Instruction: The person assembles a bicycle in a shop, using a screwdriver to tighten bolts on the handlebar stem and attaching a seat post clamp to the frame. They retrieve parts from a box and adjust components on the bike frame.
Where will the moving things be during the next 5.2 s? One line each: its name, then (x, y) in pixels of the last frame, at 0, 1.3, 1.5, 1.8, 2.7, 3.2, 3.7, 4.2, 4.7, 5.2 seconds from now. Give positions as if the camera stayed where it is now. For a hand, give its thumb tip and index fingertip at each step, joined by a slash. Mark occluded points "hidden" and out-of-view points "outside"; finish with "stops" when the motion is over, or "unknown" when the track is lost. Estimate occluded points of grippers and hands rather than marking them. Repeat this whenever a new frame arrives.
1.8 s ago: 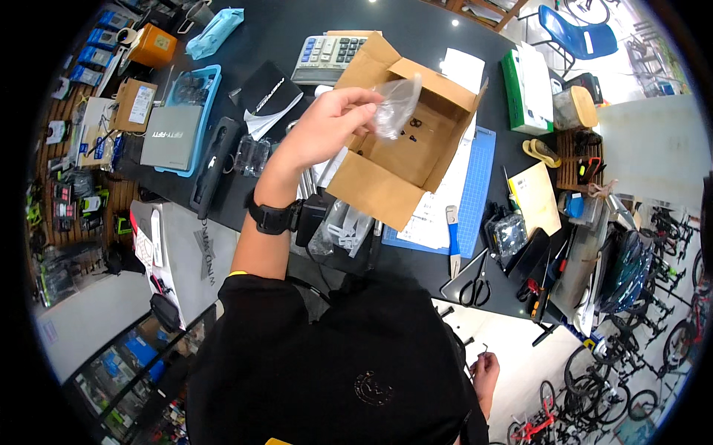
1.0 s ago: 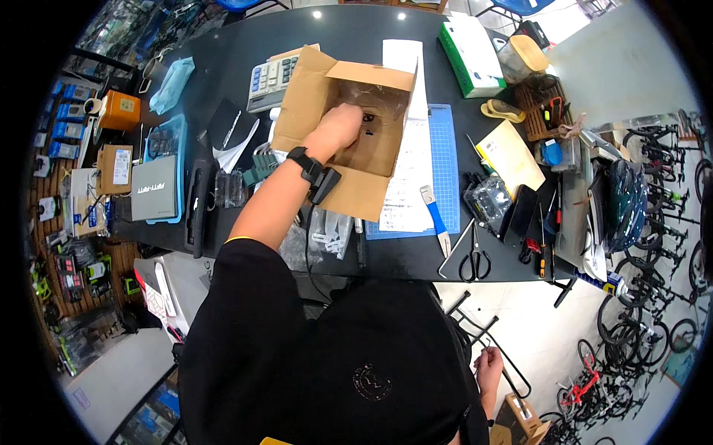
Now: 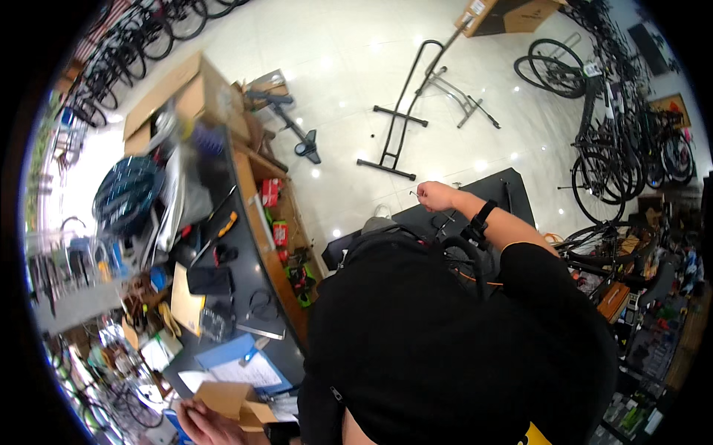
thin silver hex key: (413, 194) (538, 142) (532, 136) (514, 132) (545, 143) (565, 151) (598, 167) (619, 191) (657, 203) (663, 235)
black bicycle kickstand: (482, 112) (482, 112) (482, 112) (482, 112) (506, 124) (568, 146) (597, 174) (607, 189) (639, 200) (654, 235)
left hand: (181, 404)/(170, 394) (437, 107)/(428, 113) (464, 94)/(458, 99) (493, 110)/(487, 114) (482, 116)/(476, 117) (475, 91)/(472, 91) (553, 83)/(550, 84) (624, 165)/(624, 169) (650, 197)/(648, 208) (662, 232)/(661, 237)
right hand: (425, 200)/(427, 202) (539, 142)/(539, 147) (535, 137)/(533, 140) (519, 135)/(517, 137) (512, 144)/(511, 146) (567, 155)/(568, 156) (596, 172)/(598, 176) (619, 189)/(618, 193) (657, 202)/(657, 207) (663, 233)/(662, 238)

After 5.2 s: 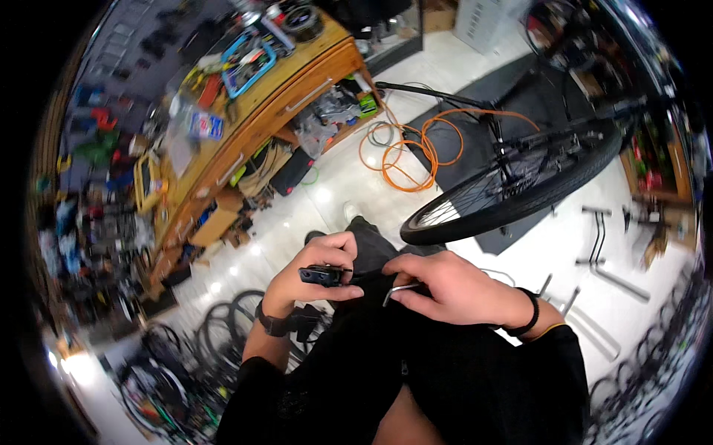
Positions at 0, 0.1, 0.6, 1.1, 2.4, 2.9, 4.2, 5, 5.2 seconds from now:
thin silver hex key: (400, 289) (372, 272) (381, 185) (403, 171) (401, 172) (432, 155) (444, 157) (455, 151) (448, 173)
black bicycle kickstand: (324, 275) (303, 255) (334, 232) (340, 139) (484, 106) (487, 120) (474, 132) (478, 126) (478, 127)
left hand: (360, 299)/(345, 282) (337, 279)/(323, 257) (310, 242)/(324, 223) (332, 153)/(343, 133) (503, 102)/(504, 108) (487, 130)/(497, 128) (456, 140)/(464, 142) (463, 137)/(469, 137) (460, 136)/(467, 136)
right hand: (399, 296)/(395, 275) (377, 273)/(379, 255) (373, 186)/(352, 183) (402, 176)/(386, 177) (397, 165)/(398, 163) (428, 153)/(424, 156) (452, 171)/(447, 163) (453, 160)/(454, 157) (451, 162)/(450, 159)

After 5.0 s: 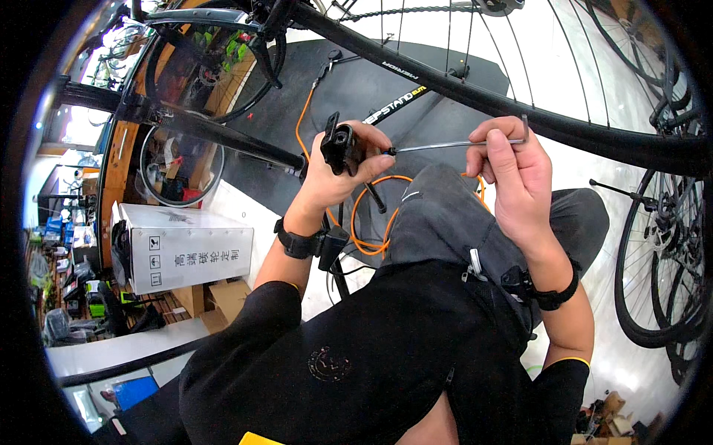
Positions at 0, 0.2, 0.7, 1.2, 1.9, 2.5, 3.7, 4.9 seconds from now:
thin silver hex key: (457, 144) (529, 135) (580, 199) hidden hidden hidden (596, 5) outside
black bicycle kickstand: (348, 155) (350, 151) (426, 182) (417, 200) (393, 243) (636, 416) hidden outside
left hand: (393, 161)/(385, 145) (394, 170)/(386, 154) (439, 201)/(432, 192) (473, 222)/(472, 205) (418, 279)/(394, 261) unknown
right hand: (494, 134)/(476, 140) (496, 140)/(485, 151) (571, 208)/(577, 214) (583, 195)/(582, 205) (648, 251)/(643, 270) unknown

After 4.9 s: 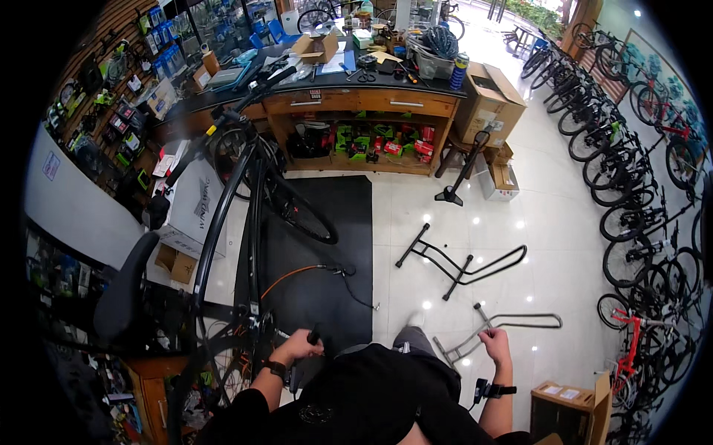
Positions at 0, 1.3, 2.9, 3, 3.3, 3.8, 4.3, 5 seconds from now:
thin silver hex key: (480, 332) (344, 79) (346, 88) hidden hidden hidden hidden hidden
long thick hex key: hidden (357, 77) (357, 77) (357, 77) (358, 73) (338, 46) (340, 48) (359, 79)
black bicycle kickstand: (312, 339) (331, 82) (314, 65) (314, 66) (313, 66) (310, 61) (310, 59) (346, 76)
black mounting bolt: hidden (338, 81) (323, 63) (324, 64) (324, 63) (324, 58) (325, 56) (353, 72)
left hand: (324, 350)/(321, 347) (341, 82)/(337, 82) (324, 63)/(322, 64) (324, 64)/(321, 65) (324, 63)/(321, 64) (323, 59)/(320, 58) (323, 56)/(320, 56) (354, 73)/(351, 73)
right hand: (480, 334)/(481, 336) (340, 79)/(340, 84) (353, 85)/(352, 85) (352, 86)/(352, 86) (349, 84)/(348, 83) (345, 33)/(344, 33) (347, 33)/(347, 35) (366, 68)/(364, 70)

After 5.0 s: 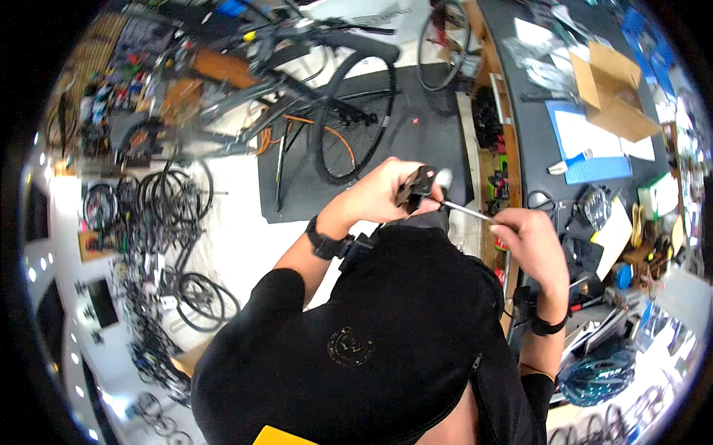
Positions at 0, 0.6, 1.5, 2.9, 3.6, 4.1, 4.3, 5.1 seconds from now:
long thick hex key: (472, 212) (288, 274) (167, 225) (132, 172) (125, 163) (132, 147) (145, 139) (208, 136)
black bicycle kickstand: (416, 190) (248, 295) (190, 291) (128, 154) (143, 119) (148, 112) (163, 109) (212, 123)
black mounting bolt: (442, 205) (269, 280) (166, 223) (128, 172) (124, 166) (136, 149) (148, 142) (208, 134)
black mounting bolt: hidden hidden (192, 277) (132, 152) (144, 121) (149, 114) hidden hidden
left hand: (434, 209)/(435, 200) (264, 289)/(260, 279) (192, 280)/(191, 279) (131, 152)/(133, 148) (144, 119)/(145, 119) (149, 111)/(149, 112) (164, 108)/(164, 109) (211, 126)/(213, 125)
right hand: (495, 230)/(498, 224) (295, 276)/(298, 275) (171, 226)/(173, 229) (129, 170)/(131, 169) (127, 160)/(129, 159) (135, 146)/(136, 145) (147, 138)/(149, 137) (204, 135)/(207, 134)

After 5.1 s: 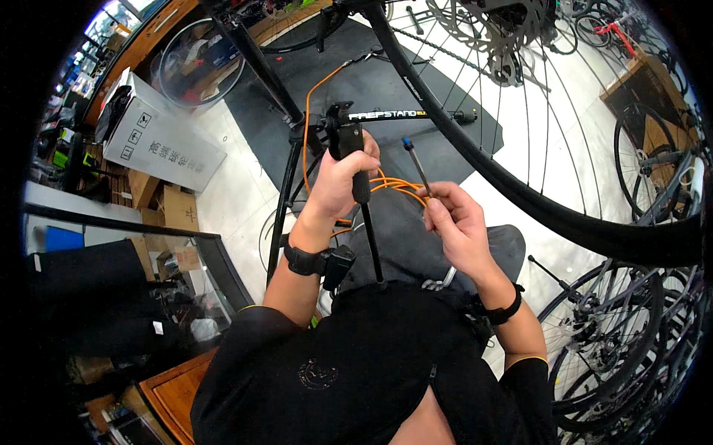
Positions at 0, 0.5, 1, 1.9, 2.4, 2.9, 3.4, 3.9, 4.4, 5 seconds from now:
long thick hex key: (421, 172) (419, 136) (400, 134) (407, 137) (405, 59) (414, 42) stops
black bicycle kickstand: (360, 182) (394, 146) (378, 149) (384, 170) (353, 105) (356, 82) (357, 85) stops
black mounting bolt: (408, 145) (404, 109) (382, 109) (393, 114) (395, 27) (406, 6) stops
left hand: (373, 162)/(365, 157) (414, 150)/(401, 147) (397, 157)/(388, 153) (395, 220)/(389, 217) (354, 164)/(351, 166) (354, 145)/(348, 148) (356, 143)/(351, 146) (352, 143)/(347, 146) (356, 142)/(352, 145) (363, 146)/(355, 147)
right hand: (431, 202)/(418, 197) (427, 161)/(420, 164) (414, 155)/(407, 158) (416, 160)/(409, 159) (409, 97)/(407, 85) (420, 75)/(413, 76) (420, 70)/(411, 72) (413, 68)/(421, 77) (412, 69)/(416, 77) (423, 64)/(423, 71)

